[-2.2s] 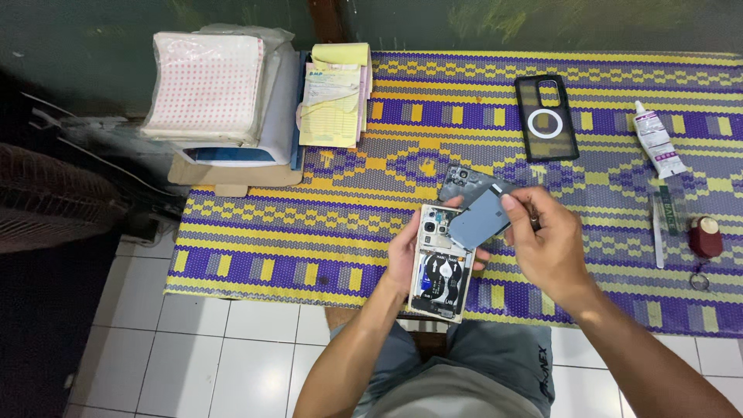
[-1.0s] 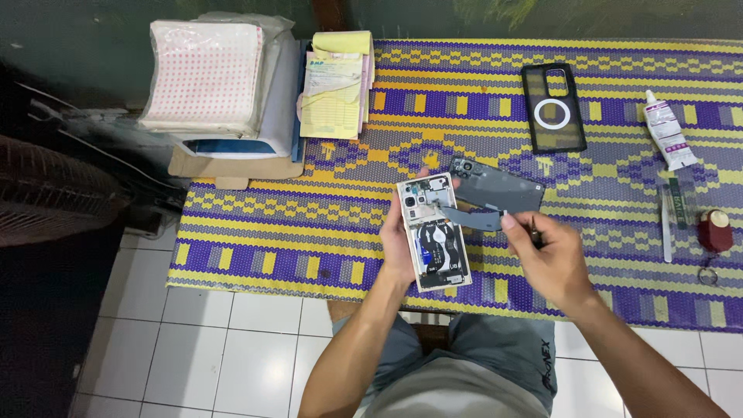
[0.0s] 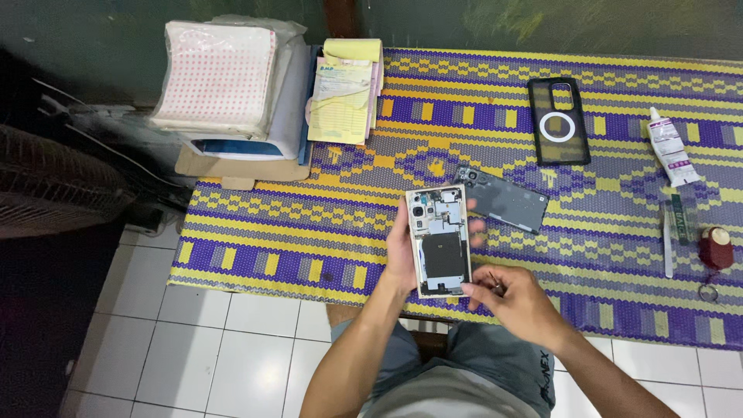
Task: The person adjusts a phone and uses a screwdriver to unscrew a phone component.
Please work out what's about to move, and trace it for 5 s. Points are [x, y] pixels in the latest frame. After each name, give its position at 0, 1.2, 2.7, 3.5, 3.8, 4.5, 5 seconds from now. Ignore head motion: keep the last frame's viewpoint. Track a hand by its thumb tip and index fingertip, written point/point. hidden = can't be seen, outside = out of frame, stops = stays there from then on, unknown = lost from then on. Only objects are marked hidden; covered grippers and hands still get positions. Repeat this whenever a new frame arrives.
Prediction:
opened smartphone with exposed internals: [440, 242] [442, 250] [444, 249] [452, 259] [450, 264] [445, 268] [443, 268]
black precision screwdriver: [498, 290] [523, 258] [481, 267] [485, 260] [501, 265] [492, 263] [487, 259]
left hand: [403, 205]/[473, 210] [408, 210]/[461, 198] [413, 210]/[460, 192] [435, 218]/[469, 197] [443, 221]/[476, 210] [447, 221]/[473, 221] [444, 217]/[466, 221]
right hand: [465, 292]/[472, 307] [516, 266]/[512, 246] [481, 279]/[476, 260] [493, 275]/[470, 269] [483, 265]/[470, 274] [489, 265]/[476, 266] [494, 262]/[478, 257]

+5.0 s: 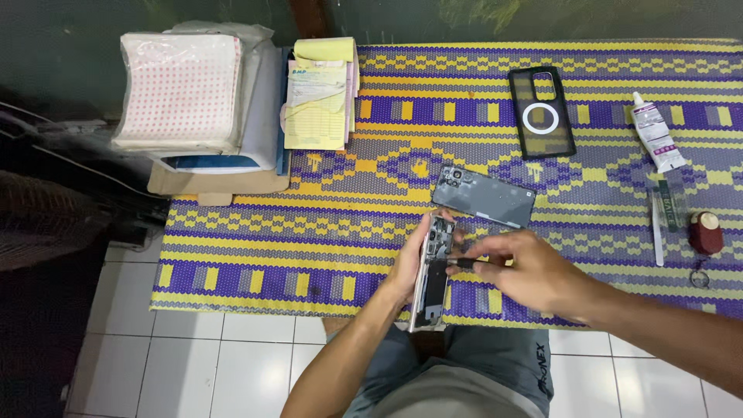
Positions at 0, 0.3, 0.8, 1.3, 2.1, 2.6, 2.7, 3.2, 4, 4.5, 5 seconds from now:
black precision screwdriver: [475, 264] [480, 266] [472, 263] [472, 266] [469, 262] [459, 267] [459, 265] [457, 267] [471, 260] [479, 260] [467, 268]
right hand: [482, 267]/[465, 261] [482, 277]/[476, 282] [471, 274]/[470, 284] [479, 272]/[471, 281] [465, 267]/[493, 290] [471, 281]/[455, 267] [469, 276]/[480, 293] [491, 289]/[465, 268] [468, 264]/[466, 276] [475, 271]/[455, 261] [469, 274]/[468, 290]

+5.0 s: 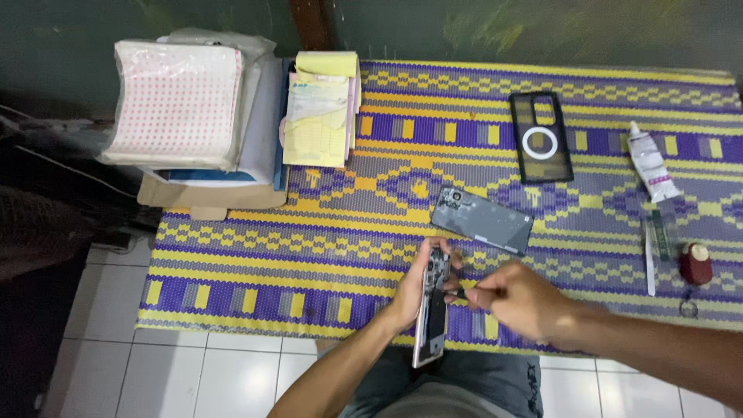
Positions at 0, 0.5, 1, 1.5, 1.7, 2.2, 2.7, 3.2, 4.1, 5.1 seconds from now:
opened smartphone with exposed internals: [432, 307] [431, 307] [431, 305] [431, 304] [431, 305] [431, 306] [431, 305] [425, 295] [490, 287] [476, 300]
black precision screwdriver: [467, 294] [468, 296] [468, 293] [466, 292] [466, 293] [463, 294] [459, 292] [467, 279] [586, 261] [539, 348]
left hand: [427, 248]/[450, 260] [428, 249]/[446, 260] [426, 248]/[445, 260] [426, 247]/[446, 259] [426, 248]/[445, 260] [427, 248]/[446, 260] [425, 247]/[445, 258] [406, 236]/[435, 239] [379, 265]/[486, 272] [492, 327]/[490, 237]
right hand: [469, 301]/[467, 316] [467, 309]/[494, 329] [466, 302]/[499, 319] [468, 304]/[495, 324] [468, 304]/[469, 315] [477, 313]/[457, 292] [483, 309]/[469, 291] [506, 295]/[495, 287] [554, 277]/[537, 262] [495, 379]/[500, 344]

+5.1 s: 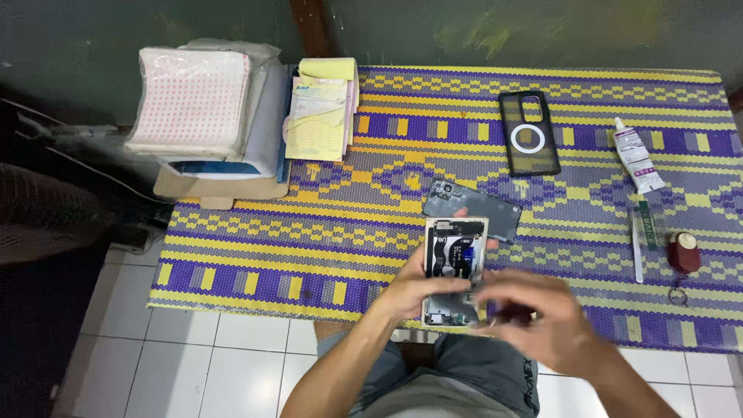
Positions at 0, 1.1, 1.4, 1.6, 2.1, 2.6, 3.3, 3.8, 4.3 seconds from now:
opened smartphone with exposed internals: [454, 272] [453, 271] [453, 271] [454, 271] [455, 271] [446, 293] stops
black precision screwdriver: [511, 312] [512, 264] [514, 263] [515, 267] [503, 260] [495, 264] [483, 260] [477, 259] [484, 257]
left hand: [467, 292]/[469, 216] [470, 297]/[464, 215] [472, 299]/[464, 216] [473, 300]/[465, 217] [479, 300]/[467, 220] [459, 307]/[468, 250] [441, 304]/[464, 242] [440, 305]/[462, 245] [441, 313]/[467, 249]
right hand: [471, 343]/[474, 309] [506, 276]/[500, 252] [507, 273]/[498, 251] [507, 278]/[498, 252] [509, 277]/[497, 260] [502, 270]/[494, 275] [491, 268]/[492, 282] [507, 265]/[501, 283] [498, 270]/[494, 271]

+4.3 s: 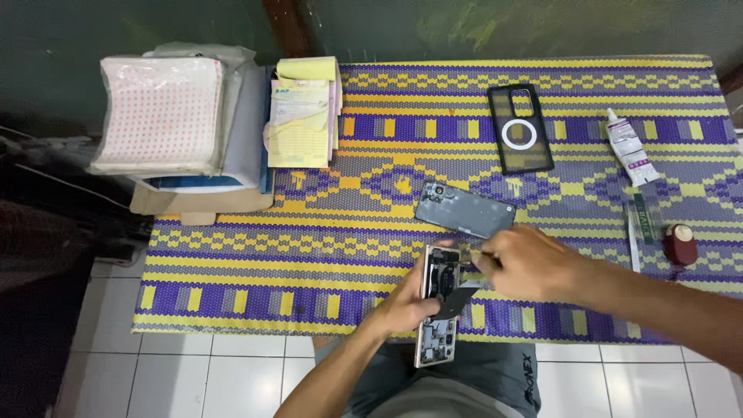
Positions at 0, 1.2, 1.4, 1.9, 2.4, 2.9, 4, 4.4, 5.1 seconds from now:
black precision screwdriver: [477, 261] [460, 275] [456, 276] [451, 278] [451, 280] [454, 279] [454, 271] [454, 269] [525, 298]
left hand: [436, 323]/[459, 256] [439, 323]/[462, 257] [432, 319]/[450, 266] [443, 323]/[462, 259] [446, 326]/[455, 259] [451, 327]/[462, 278] [433, 316]/[450, 275] [428, 314]/[445, 276] [435, 314]/[449, 276]
right hand: [492, 275]/[488, 275] [485, 294]/[490, 309] [470, 300]/[478, 300] [484, 284]/[487, 297] [477, 289]/[478, 308] [493, 288]/[481, 292] [473, 283]/[475, 282] [482, 296]/[460, 277] [463, 284]/[446, 266]

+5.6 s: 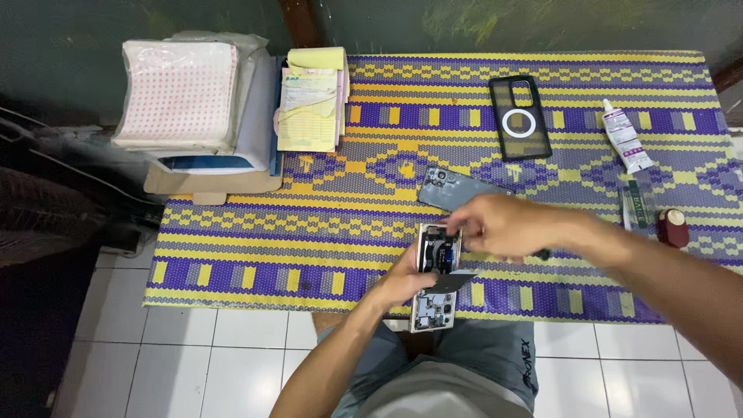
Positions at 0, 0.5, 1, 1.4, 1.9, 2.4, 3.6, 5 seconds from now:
black precision screwdriver: [536, 253] [510, 239] [487, 226] [467, 236] [464, 239] [463, 234] [459, 242] [461, 241]
left hand: [435, 286]/[450, 254] [448, 285]/[454, 224] [442, 281]/[449, 226] [442, 276]/[451, 227] [453, 300]/[464, 240] [455, 285]/[455, 232] [451, 285]/[453, 244] [452, 291]/[458, 250]
right hand: [472, 247]/[453, 235] [480, 193]/[489, 203] [481, 242]/[470, 221] [476, 253]/[461, 235] [489, 261]/[467, 251] [475, 248]/[474, 261] [459, 249]/[477, 258] [454, 238]/[478, 258]

